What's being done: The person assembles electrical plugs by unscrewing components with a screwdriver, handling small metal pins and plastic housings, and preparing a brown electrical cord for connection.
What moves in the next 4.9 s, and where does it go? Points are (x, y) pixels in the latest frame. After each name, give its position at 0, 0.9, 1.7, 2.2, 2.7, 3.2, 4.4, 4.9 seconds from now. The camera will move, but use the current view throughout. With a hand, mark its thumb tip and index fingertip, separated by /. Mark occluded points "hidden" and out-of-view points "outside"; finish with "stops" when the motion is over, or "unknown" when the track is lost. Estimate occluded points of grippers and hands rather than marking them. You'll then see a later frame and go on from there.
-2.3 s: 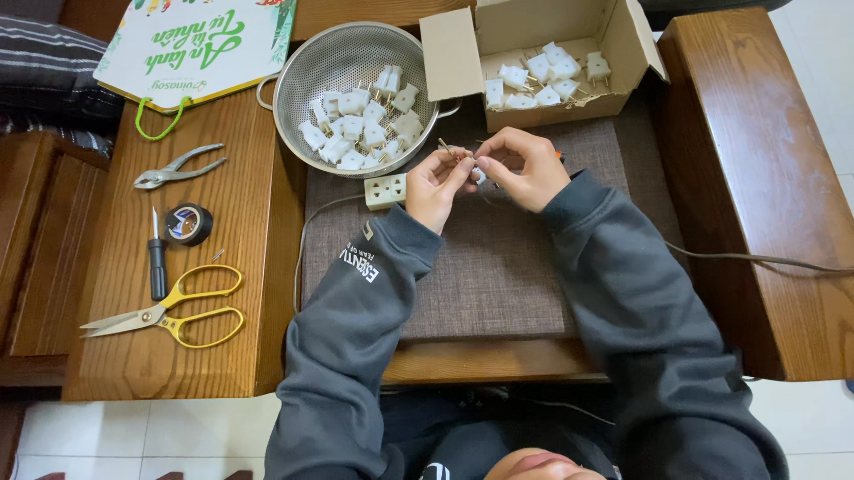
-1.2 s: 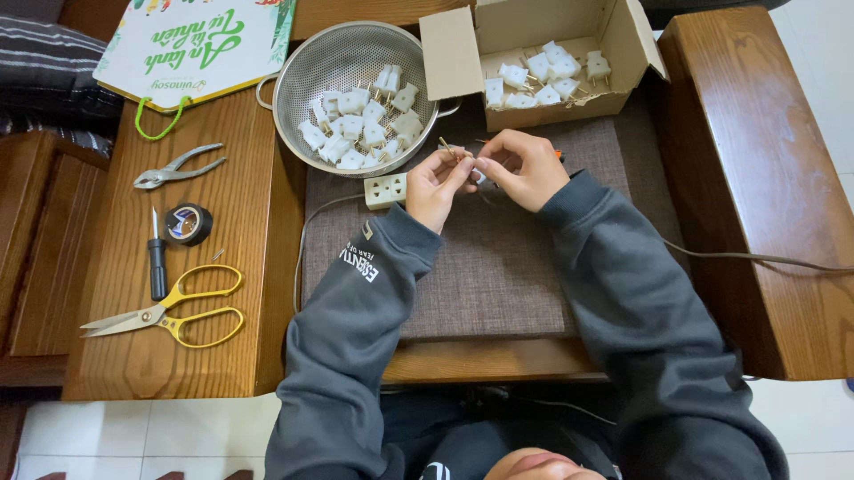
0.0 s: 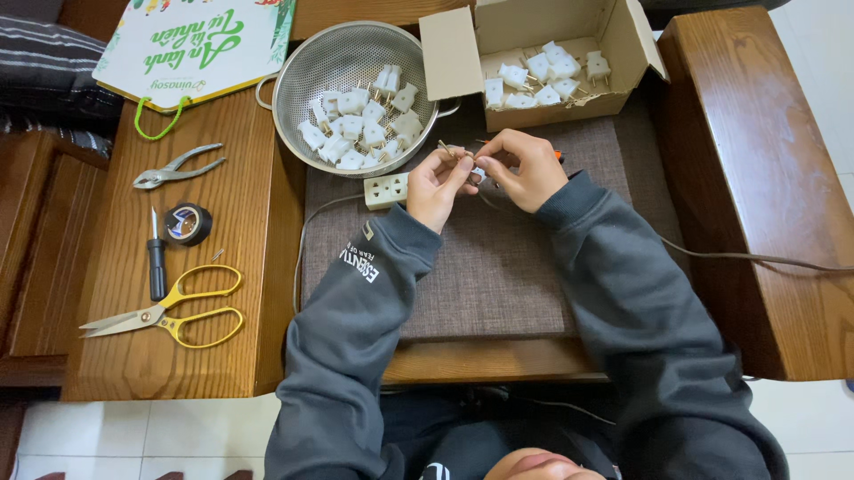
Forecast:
brown electrical cord: (490, 203) (493, 203) (498, 216) stops
brass plug pin: (444, 147) (445, 145) (459, 151) (466, 143) hidden hidden (473, 147) (480, 140)
right hand: (483, 158)/(479, 155) (481, 161)/(480, 155) (487, 155)/(484, 150) (498, 137)/(493, 136) (501, 136)/(492, 137) (500, 135)/(492, 137) (482, 165)/(477, 153) (488, 162)/(485, 158)

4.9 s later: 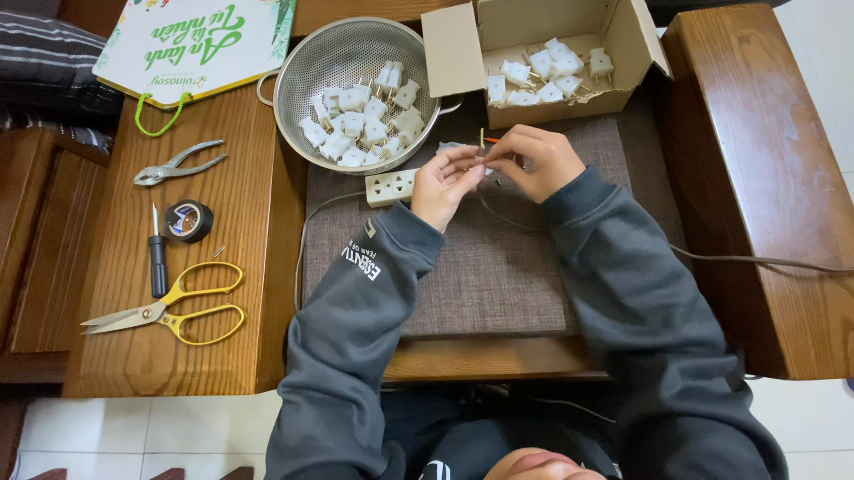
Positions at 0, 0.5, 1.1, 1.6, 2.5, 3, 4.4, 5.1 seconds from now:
right hand: (490, 160)/(487, 156) (491, 151)/(492, 152) (492, 151)/(493, 151) (494, 152)/(495, 160) (493, 150)/(494, 148) (516, 163)/(530, 160) (495, 148)/(494, 148) (493, 151)/(491, 151)

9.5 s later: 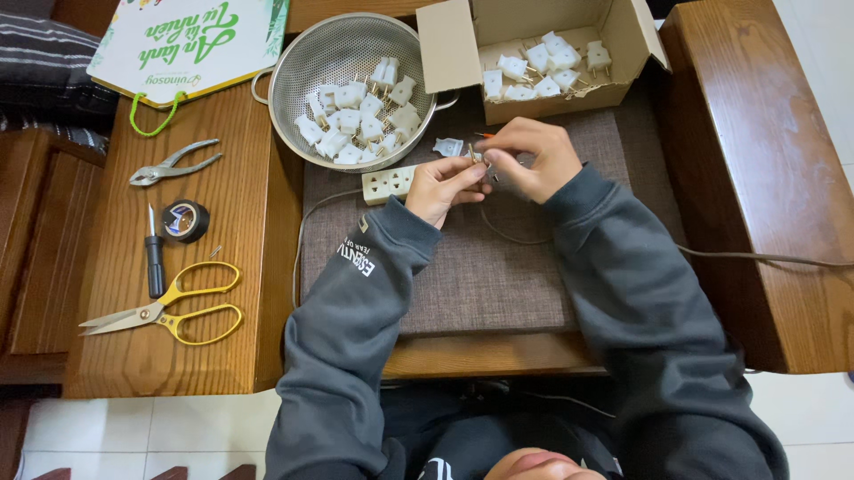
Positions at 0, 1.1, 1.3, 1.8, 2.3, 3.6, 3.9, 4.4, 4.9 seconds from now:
brown electrical cord: (499, 233) (500, 223) (501, 222) (502, 216) stops
brass plug pin: (470, 149) (463, 146) (462, 145) (454, 141) (458, 143) stops
brass plug pin: hidden hidden hidden (489, 141) (470, 142) stops
left hand: (484, 167)/(485, 163) (478, 158)/(477, 154) (478, 159)/(478, 153) (473, 153)/(474, 149) (475, 156)/(476, 152) stops
right hand: (486, 150)/(479, 147) (516, 167)/(516, 162) (520, 165)/(522, 158) (493, 146)/(493, 137) (481, 151)/(480, 148) stops

